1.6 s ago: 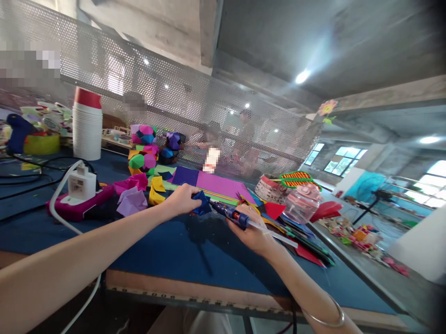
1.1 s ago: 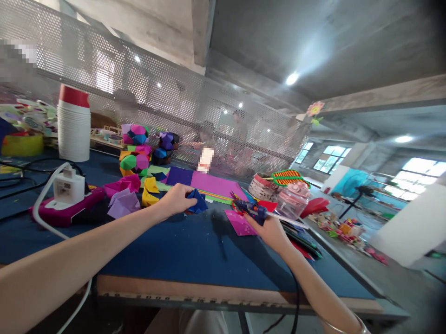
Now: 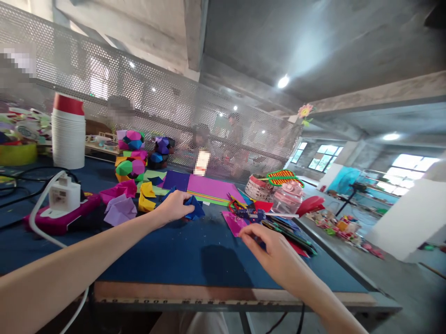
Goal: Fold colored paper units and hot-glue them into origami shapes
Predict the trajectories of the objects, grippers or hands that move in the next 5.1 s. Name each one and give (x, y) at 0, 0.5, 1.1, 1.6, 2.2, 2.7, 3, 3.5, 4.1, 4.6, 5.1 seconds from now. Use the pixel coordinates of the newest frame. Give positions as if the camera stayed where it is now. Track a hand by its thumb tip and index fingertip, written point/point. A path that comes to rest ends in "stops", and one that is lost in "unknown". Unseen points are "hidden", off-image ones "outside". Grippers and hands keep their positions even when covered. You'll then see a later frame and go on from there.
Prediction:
left hand: (194, 208)/(195, 210) (195, 207)/(196, 208) (202, 203)/(198, 208) (200, 204)/(198, 209) (200, 210)/(203, 214) (200, 209)/(201, 214) (199, 211)/(202, 213) (198, 212)/(201, 212) (197, 207)/(199, 206) (196, 203)/(196, 203) (200, 213)/(206, 204)
right hand: (245, 234)/(241, 237) (200, 210)/(201, 202) (207, 209)/(205, 200) (206, 207)/(202, 206) (203, 213)/(204, 213) (204, 212)/(203, 217) (203, 213)/(203, 217) (203, 214)/(203, 218) (203, 212)/(201, 214) (203, 212)/(203, 218) (206, 212)/(202, 213)

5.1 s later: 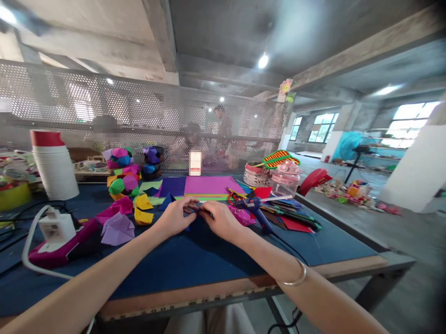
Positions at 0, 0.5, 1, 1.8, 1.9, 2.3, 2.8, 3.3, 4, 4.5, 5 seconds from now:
blue hot glue gun: (252, 204) (252, 204) (252, 204) (252, 204) (252, 204) (252, 204) (252, 204) (252, 205) (211, 201) (208, 213) (208, 213)
dark blue origami cluster: (194, 213) (189, 212) (190, 218) (193, 222) (193, 223) (198, 224) (192, 216) (190, 213) (180, 206) (183, 211) (184, 212)
left hand: (196, 215)/(201, 204) (189, 210)/(194, 204) (192, 215)/(197, 212) (197, 216)/(199, 215) (198, 217)/(200, 216) (202, 220)/(205, 216) (195, 213)/(197, 210) (191, 211)/(194, 208) (182, 206)/(183, 202) (185, 210)/(187, 208) (184, 212)/(186, 210)
right hand: (201, 213)/(198, 214) (197, 217)/(200, 212) (197, 217)/(200, 214) (200, 210)/(202, 214) (201, 210)/(204, 214) (202, 210)/(204, 214) (263, 220)/(270, 225) (246, 214)/(257, 220) (205, 206)/(208, 203) (205, 217)/(207, 215) (204, 218)/(207, 215)

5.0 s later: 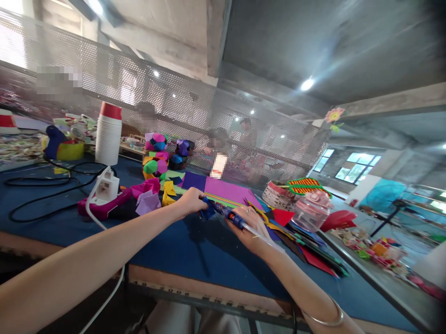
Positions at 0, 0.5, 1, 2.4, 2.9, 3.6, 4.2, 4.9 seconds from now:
blue hot glue gun: (233, 217) (233, 217) (236, 217) hidden (268, 219) stops
dark blue origami cluster: (207, 209) (207, 208) (207, 205) (211, 213) (207, 214) (205, 218) (208, 216) (211, 211)
left hand: (207, 208)/(209, 207) (208, 207)/(209, 206) (207, 204)/(209, 203) (215, 211)/(217, 207) (214, 214)/(218, 211) (210, 217)/(216, 217) (208, 217)/(215, 216) (211, 207)/(217, 208)
right hand: (228, 220)/(230, 219) (229, 220)/(231, 217) (231, 220)/(232, 218) (248, 221)/(243, 226) (219, 208)/(219, 214) (215, 217)/(218, 220) (216, 215)/(215, 219) (217, 211)/(219, 218)

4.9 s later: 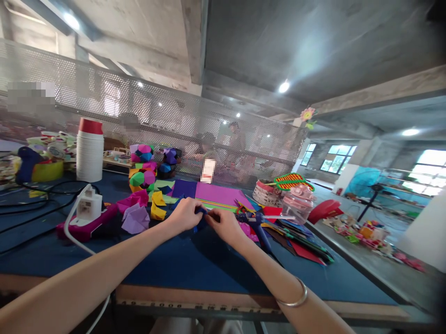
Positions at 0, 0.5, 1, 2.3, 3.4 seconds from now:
left hand: (200, 213)/(206, 213) (202, 213)/(208, 212) (198, 204)/(202, 201) (207, 213)/(206, 216) (210, 218)/(210, 218)

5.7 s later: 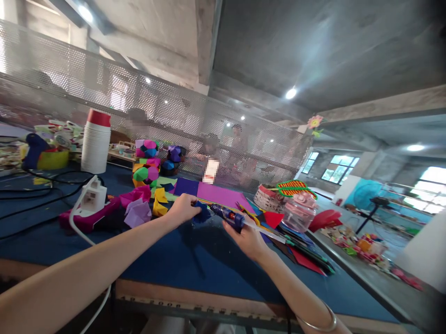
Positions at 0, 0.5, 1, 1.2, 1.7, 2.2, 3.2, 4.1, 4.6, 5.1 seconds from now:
blue hot glue gun: (232, 218) (231, 219) (232, 219) (232, 219) (232, 218) (263, 221) (264, 226) stops
dark blue origami cluster: (201, 213) (201, 215) (201, 215) (202, 215) (201, 213) (202, 213) (206, 219) (203, 221) stops
left hand: (200, 209)/(196, 212) (200, 211)/(198, 214) (200, 210)/(195, 213) (200, 210)/(194, 212) (199, 207)/(198, 209) (204, 210)/(204, 209) (210, 218)/(212, 216) (206, 222)/(210, 222) stops
right hand: (225, 222)/(224, 215) (225, 224)/(223, 218) (225, 224)/(224, 219) (225, 224)/(225, 219) (226, 225)/(226, 220) (255, 225)/(252, 221) (221, 213)/(220, 218) (213, 220)/(213, 224) stops

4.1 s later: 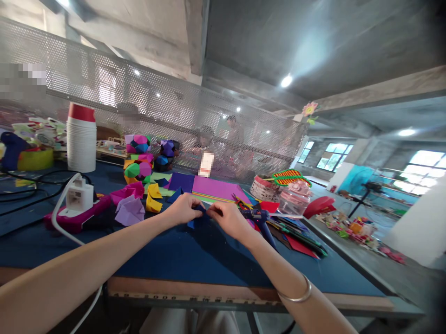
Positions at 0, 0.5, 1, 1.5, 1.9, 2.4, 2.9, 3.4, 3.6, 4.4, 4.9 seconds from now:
dark blue origami cluster: (197, 214) (198, 216) (198, 216) (198, 209) (204, 207) (203, 209) (201, 210) (168, 175) (166, 181) (161, 182) (161, 182)
dark blue folded paper unit: (175, 196) (175, 196) (175, 196) (175, 196) (175, 196) (175, 196) (175, 196) (175, 196) (175, 196) (187, 201) (214, 210)
left hand: (201, 215)/(205, 215) (200, 215)/(204, 215) (199, 215)/(202, 216) (200, 203)/(201, 203) (201, 204)/(203, 201) (203, 204)/(205, 208) (200, 206)/(204, 208) (169, 178)/(173, 173) (165, 179)/(168, 180) (183, 198)/(184, 198) (195, 190)/(196, 189)

